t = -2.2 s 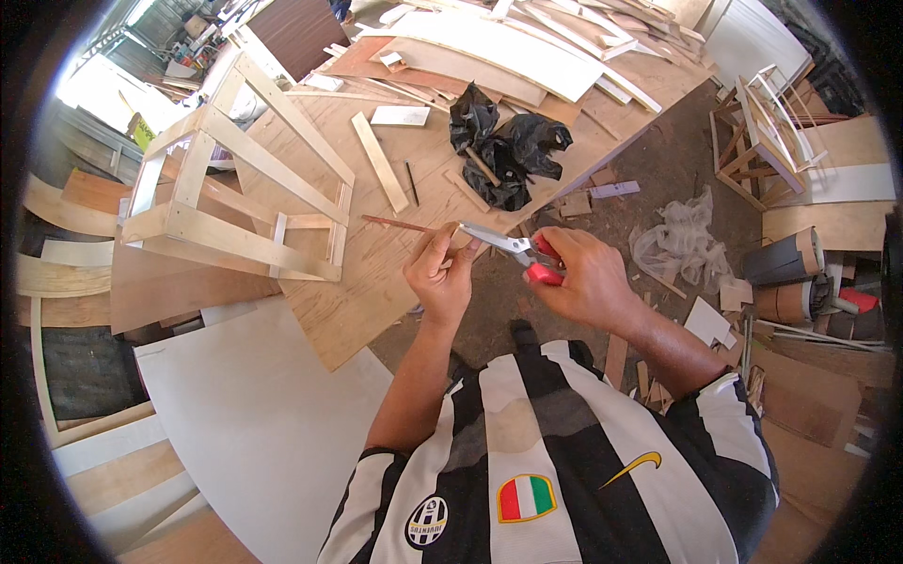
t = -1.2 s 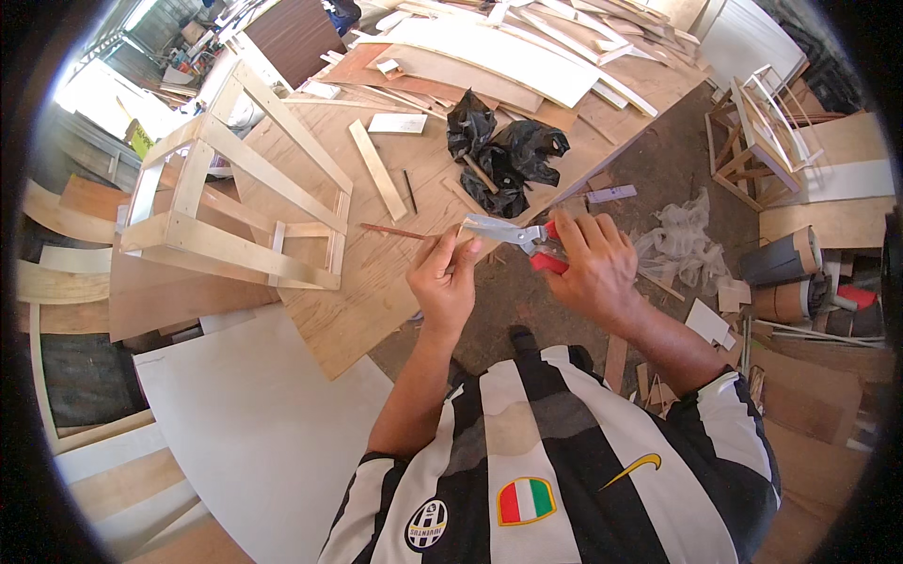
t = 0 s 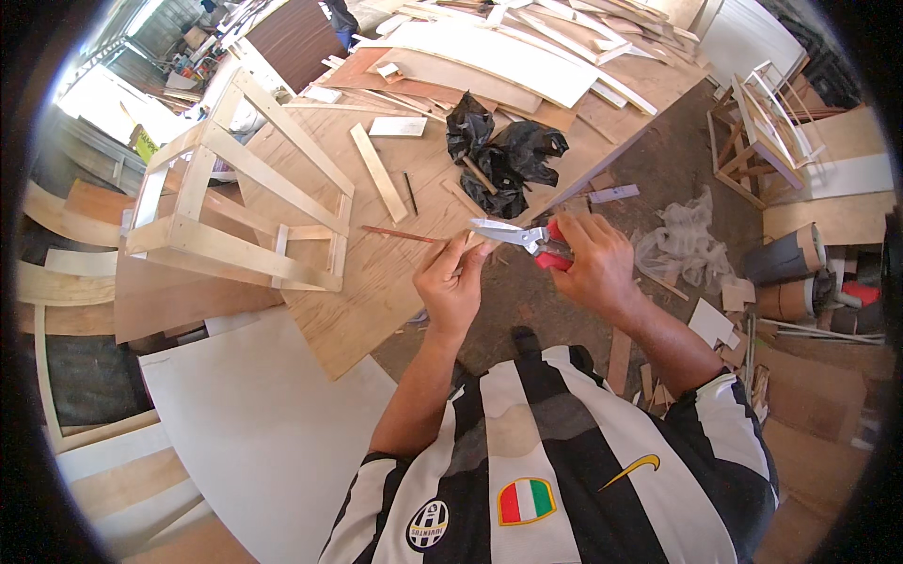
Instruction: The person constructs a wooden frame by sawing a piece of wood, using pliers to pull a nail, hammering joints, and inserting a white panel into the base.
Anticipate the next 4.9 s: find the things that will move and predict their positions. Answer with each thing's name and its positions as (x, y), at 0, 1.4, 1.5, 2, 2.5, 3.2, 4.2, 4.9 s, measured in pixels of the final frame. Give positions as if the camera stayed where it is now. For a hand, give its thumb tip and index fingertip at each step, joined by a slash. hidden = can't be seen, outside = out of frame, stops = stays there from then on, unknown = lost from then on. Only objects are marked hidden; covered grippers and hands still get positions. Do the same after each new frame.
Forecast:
red-handled metal snips: (533, 240) (412, 258) (423, 250) (440, 224) (411, 207) stops
short thin wooden strip: (473, 240) (344, 302) (346, 311) (362, 273) (350, 211) (192, 192) (191, 190) (199, 159)
left hand: (481, 246)/(469, 232) (336, 287)/(351, 290) (327, 283)/(342, 294) (338, 244)/(353, 252) (318, 202)/(337, 204) (197, 208)/(170, 195) (181, 202)/(179, 201) (194, 176)/(191, 171)
right hand: (546, 261)/(557, 225) (415, 280)/(430, 253) (420, 268)/(437, 244) (436, 233)/(457, 213) (363, 204)/(361, 201) (215, 165)/(196, 165) (204, 174)/(195, 169) (212, 155)/(199, 143)

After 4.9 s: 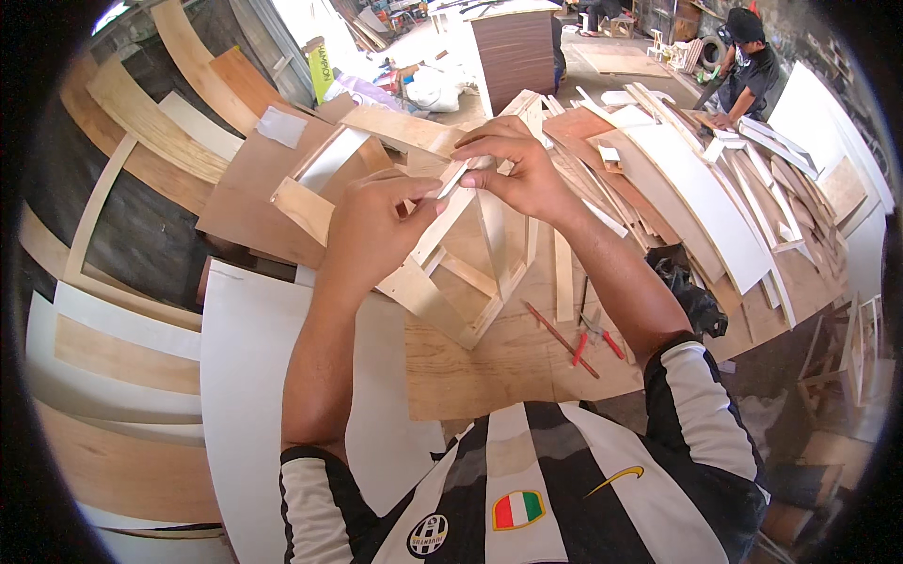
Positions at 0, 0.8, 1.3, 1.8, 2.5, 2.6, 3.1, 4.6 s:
short thin wooden strip: (451, 180) (450, 182) (449, 198) (419, 216) (419, 215) (419, 215) (418, 214) (424, 209)
left hand: (442, 204)/(435, 189) (435, 212)/(432, 185) (442, 229)/(440, 191) (410, 244)/(394, 226) (417, 242)/(396, 235) (417, 242)/(397, 235) (415, 243)/(399, 233) (407, 252)/(395, 241)
right hand: (466, 183)/(458, 156) (463, 190)/(454, 167) (468, 199)/(457, 175) (453, 199)/(439, 176) (448, 199)/(441, 179) (448, 200)/(442, 179) (450, 201)/(440, 177) (457, 194)/(446, 176)

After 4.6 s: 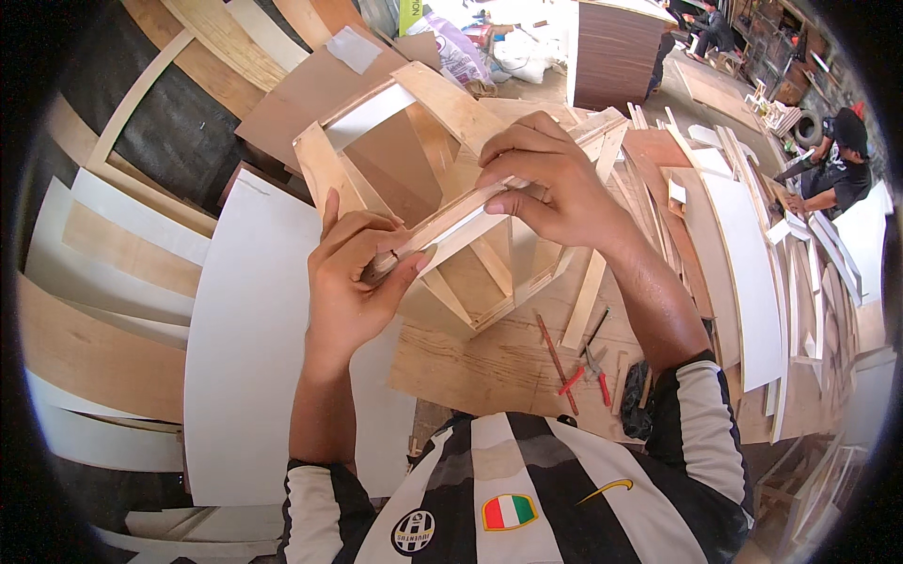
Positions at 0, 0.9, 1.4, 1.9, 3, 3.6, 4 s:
left hand: (417, 258)/(406, 244) (427, 266)/(419, 239) (606, 322)/(612, 301) (625, 423)/(634, 406) (602, 416)/(605, 405) (638, 320)/(639, 318) (545, 232)/(545, 219)
right hand: (496, 209)/(489, 184) (515, 220)/(509, 175) (607, 280)/(610, 263) (652, 399)/(651, 399) (643, 387)/(645, 386) (637, 324)/(639, 321) (588, 283)/(592, 270)

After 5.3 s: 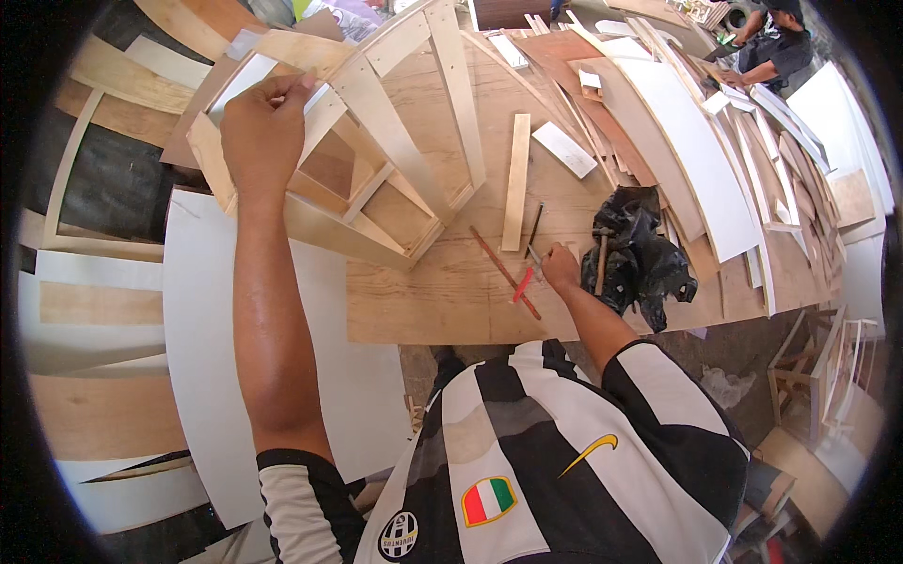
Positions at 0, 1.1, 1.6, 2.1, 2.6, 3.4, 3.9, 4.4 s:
wooden-handled hammer: (602, 262) (603, 241) (524, 66) (344, 23) (333, 36) (333, 26) (302, 31) (290, 33)
left hand: (309, 75)/(298, 82) (307, 79)/(300, 83) (312, 78)/(306, 84) (313, 82)/(313, 80) (315, 83)/(316, 80) (329, 129)/(302, 96) (329, 131)/(297, 100) (332, 132)/(305, 101)
right hand: (547, 255)/(551, 254) (598, 247)/(608, 248) (549, 108)/(552, 88) (403, 44)/(385, 16) (400, 45)/(382, 16) (421, 44)/(400, 13) (408, 52)/(384, 19) (409, 54)/(379, 19)

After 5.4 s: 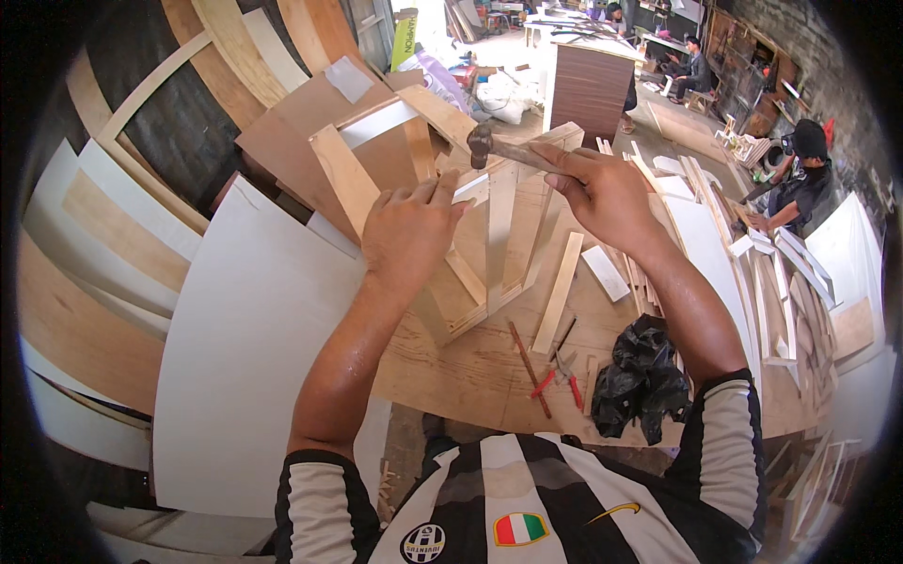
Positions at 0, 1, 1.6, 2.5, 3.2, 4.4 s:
short thin wooden strip: (467, 176) (467, 176) (444, 187) (430, 188) (418, 182) (430, 191)
wooden-handled hammer: (525, 155) (519, 137) (591, 196) (571, 349) (572, 358) (572, 358)
left hand: (464, 208)/(448, 174) (464, 207)/(447, 175) (434, 217)/(420, 183) (399, 213)/(404, 184) (376, 204)/(384, 184) (401, 205)/(407, 190)
right hand: (556, 172)/(544, 136) (553, 173)/(535, 143) (584, 222)/(589, 215) (566, 358)/(573, 358) (615, 399)/(617, 397) (627, 392)/(629, 389)

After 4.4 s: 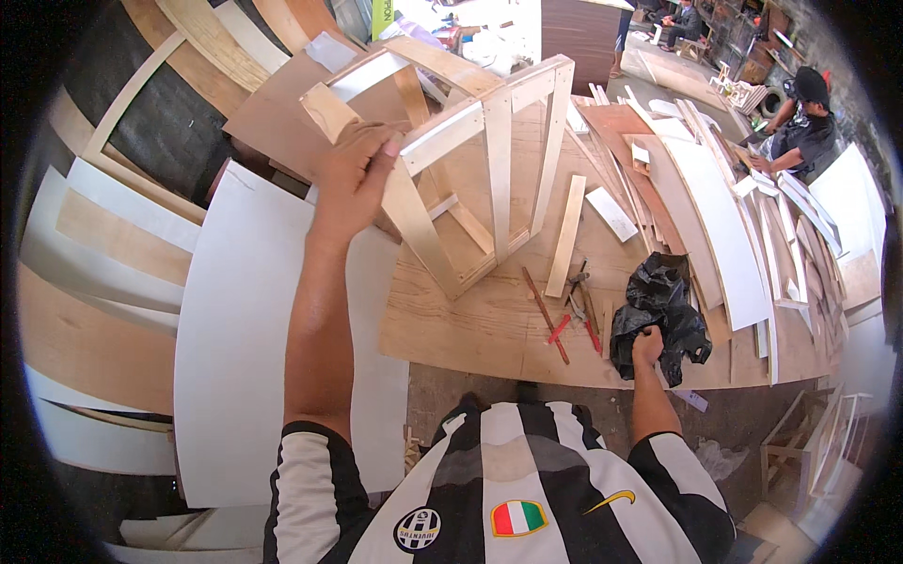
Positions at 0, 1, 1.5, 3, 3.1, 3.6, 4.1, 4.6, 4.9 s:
short thin wooden strip: (427, 127) (410, 148) (404, 156) (433, 125) (435, 123) (433, 125) (431, 130) (421, 136) (421, 135)
wooden-handled hammer: (587, 303) (587, 303) (587, 303) (587, 303) (587, 303) (589, 292) (556, 91) (430, 95) (431, 96)
left hand: (399, 144)/(404, 129) (421, 154)/(405, 139) (419, 159)/(402, 142) (409, 148)/(404, 141) (404, 143)/(398, 140) (405, 147)/(397, 147) (417, 153)/(405, 151) stops
right hand: (643, 334)/(645, 332) (433, 126)/(435, 118) (413, 137)/(414, 131) (547, 156)/(550, 159) (559, 198)/(568, 203) (587, 306)/(596, 303) (592, 125)/(590, 102) (494, 122)/(481, 97) (497, 120)/(488, 91)

